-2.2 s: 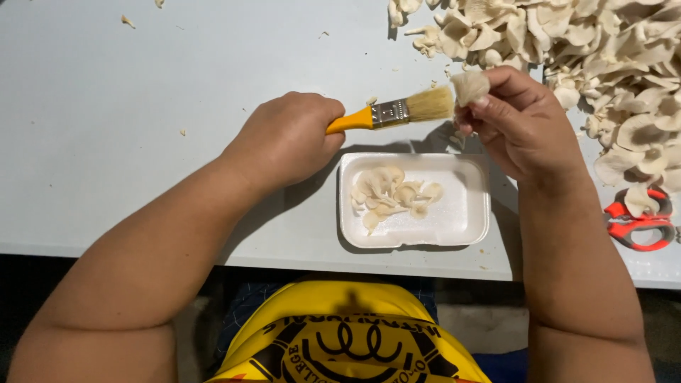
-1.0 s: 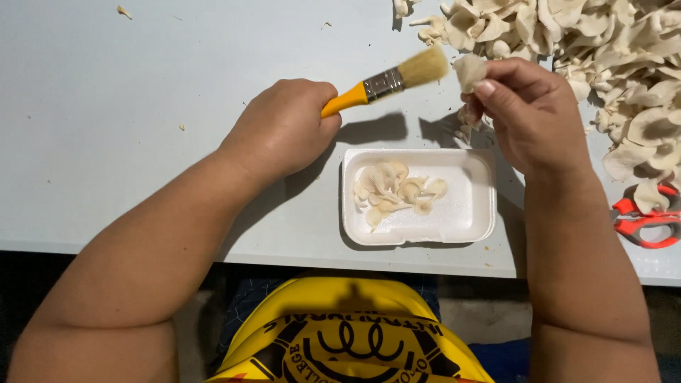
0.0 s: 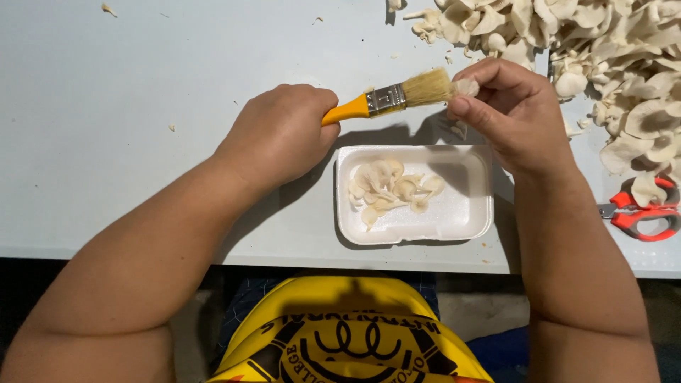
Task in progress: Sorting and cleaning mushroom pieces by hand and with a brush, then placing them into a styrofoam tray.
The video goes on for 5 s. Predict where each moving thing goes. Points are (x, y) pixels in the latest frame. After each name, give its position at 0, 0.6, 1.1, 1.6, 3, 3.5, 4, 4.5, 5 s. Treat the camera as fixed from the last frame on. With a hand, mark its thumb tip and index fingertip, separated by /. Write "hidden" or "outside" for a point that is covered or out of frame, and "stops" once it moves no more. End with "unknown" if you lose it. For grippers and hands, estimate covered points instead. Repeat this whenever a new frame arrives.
yellow-handled paintbrush: (385, 100) (388, 99) (385, 95) (381, 79) (349, 52) (343, 60) (344, 73) stops
small cream oyster mushroom: (465, 88) (465, 73) (457, 84) (437, 91) (444, 159) (383, 199) stops
left hand: (321, 127)/(309, 136) (325, 127)/(312, 138) (320, 126)/(309, 136) (323, 116)/(314, 130) (286, 91)/(277, 103) (285, 94)/(273, 107) (289, 100)/(277, 113) (290, 95)/(278, 111) (289, 101)/(281, 112)
right hand: (454, 104)/(460, 92) (460, 85)/(467, 77) (454, 89)/(459, 81) (442, 99)/(449, 95) (443, 176)/(469, 130) (421, 210)/(418, 195) (604, 74)/(598, 67) (584, 73)/(584, 75) (588, 42)/(598, 53)

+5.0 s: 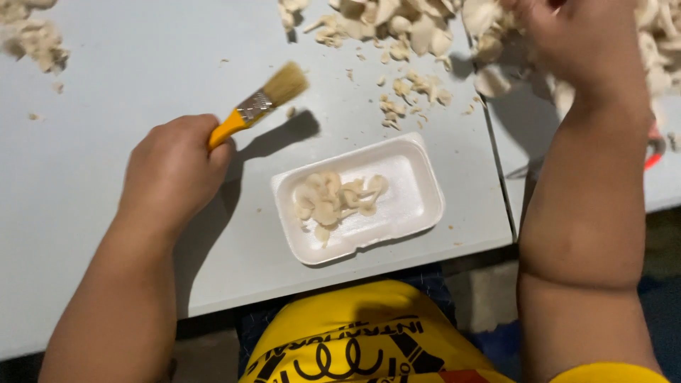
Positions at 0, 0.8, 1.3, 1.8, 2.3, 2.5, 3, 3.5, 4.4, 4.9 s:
yellow-handled paintbrush: (254, 106) (266, 101) (244, 91) (300, 115) (282, 102) (260, 108) (257, 116) (318, 139) (273, 108) (275, 110)
fan-shaped oyster mushroom with thin stem: hidden (360, 133) (360, 116) (374, 90) (400, 88) (388, 189) (354, 240) (354, 240) (344, 242) (304, 248)
round flat cream mushroom cap: (493, 81) (493, 81) (493, 81) (493, 81) (493, 81) (493, 81) (496, 86) (372, 114) (307, 200) (307, 200)
left hand: (213, 150)/(209, 162) (222, 144)/(221, 142) (195, 140)/(190, 151) (252, 150)/(247, 152) (230, 146)/(223, 150) (216, 153)/(214, 156) (213, 151)/(206, 171) (264, 167)/(258, 169) (224, 147)/(218, 143) unknown
right hand: (483, 4)/(497, 12) (385, 148)/(374, 133) (383, 114)/(360, 106) (371, 76)/(367, 73) (401, 73)/(393, 65) (379, 162)/(365, 157) (523, 88)/(527, 77) (398, 113)/(398, 119) (361, 253)/(349, 239) (309, 261)/(289, 251)

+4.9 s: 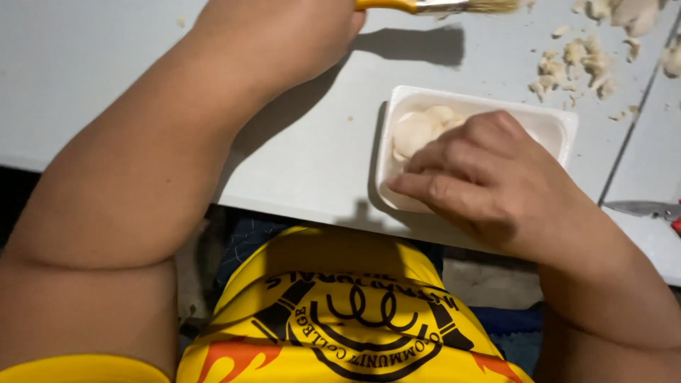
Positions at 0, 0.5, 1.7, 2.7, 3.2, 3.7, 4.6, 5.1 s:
yellow-handled paintbrush: outside outside (439, 9) (434, 17) (416, 19) (406, 20) (429, 21) (422, 32)
fan-shaped oyster mushroom with thin stem: (396, 183) (398, 180) (402, 180) (389, 174) (404, 168) stops
right hand: (409, 202)/(400, 182) (432, 203)/(415, 179) (397, 202)/(425, 176) (399, 184)/(406, 150) (541, 126)/(616, 73) (653, 69)/outside (572, 133)/(553, 125) outside

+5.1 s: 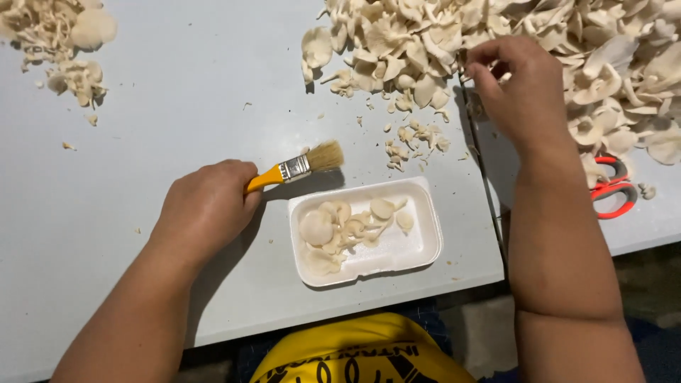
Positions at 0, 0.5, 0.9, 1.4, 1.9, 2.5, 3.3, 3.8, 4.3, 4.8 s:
yellow-handled paintbrush: (295, 168) (296, 166) (297, 165) (301, 162) (271, 126) (271, 136) (274, 138) (273, 142) stops
broad cream oyster mushroom: hidden hidden (453, 23) (476, 27) (376, 186) (371, 221) (383, 234) stops
left hand: (247, 191)/(241, 203) (248, 190)/(240, 203) (249, 188)/(242, 201) (255, 187)/(249, 196) (232, 171)/(229, 172) (226, 172)/(220, 184) (224, 176)/(217, 185) (228, 176)/(223, 189) stops
right hand: (471, 66)/(471, 58) (467, 32)/(473, 20) (472, 29)/(477, 21) (492, 49)/(499, 62) (393, 172)/(392, 171) (378, 232)/(370, 225) (409, 228)/(409, 240) unknown

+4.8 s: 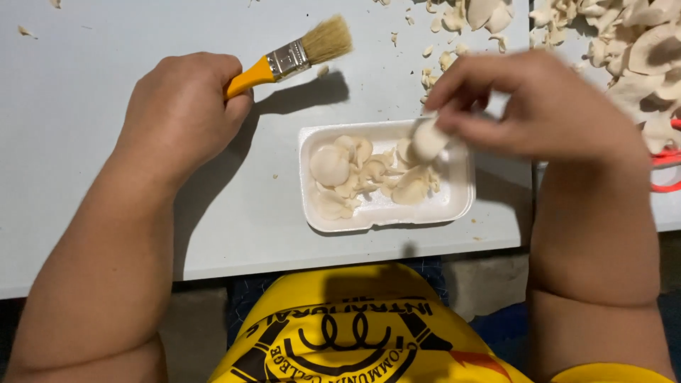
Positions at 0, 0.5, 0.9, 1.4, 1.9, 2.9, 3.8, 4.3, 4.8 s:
yellow-handled paintbrush: (287, 61) (282, 62) (281, 59) (284, 61) (290, 65) (345, 116) (284, 59) (285, 66) (300, 75)
small whitish round mushroom: (429, 138) (408, 156) stops
rounded pale oyster mushroom: hidden hidden hidden hidden hidden (419, 103) (377, 155) stops
pale oyster mushroom piece: hidden hidden hidden hidden hidden hidden hidden (503, 19) (488, 7)
left hand: (229, 98)/(221, 112) (230, 96)/(226, 113) (228, 95)/(226, 112) (228, 97)/(225, 112) (233, 97)/(230, 115) (281, 128)/(280, 123) (223, 92)/(212, 107) (223, 98)/(213, 110) (238, 104)/(227, 115)
right hand: (445, 122)/(433, 114) (534, 16)/(530, 9) outside outside outside (448, 98)/(452, 86) (410, 153)/(401, 151) (518, 6)/(551, 27) outside/(516, 1)

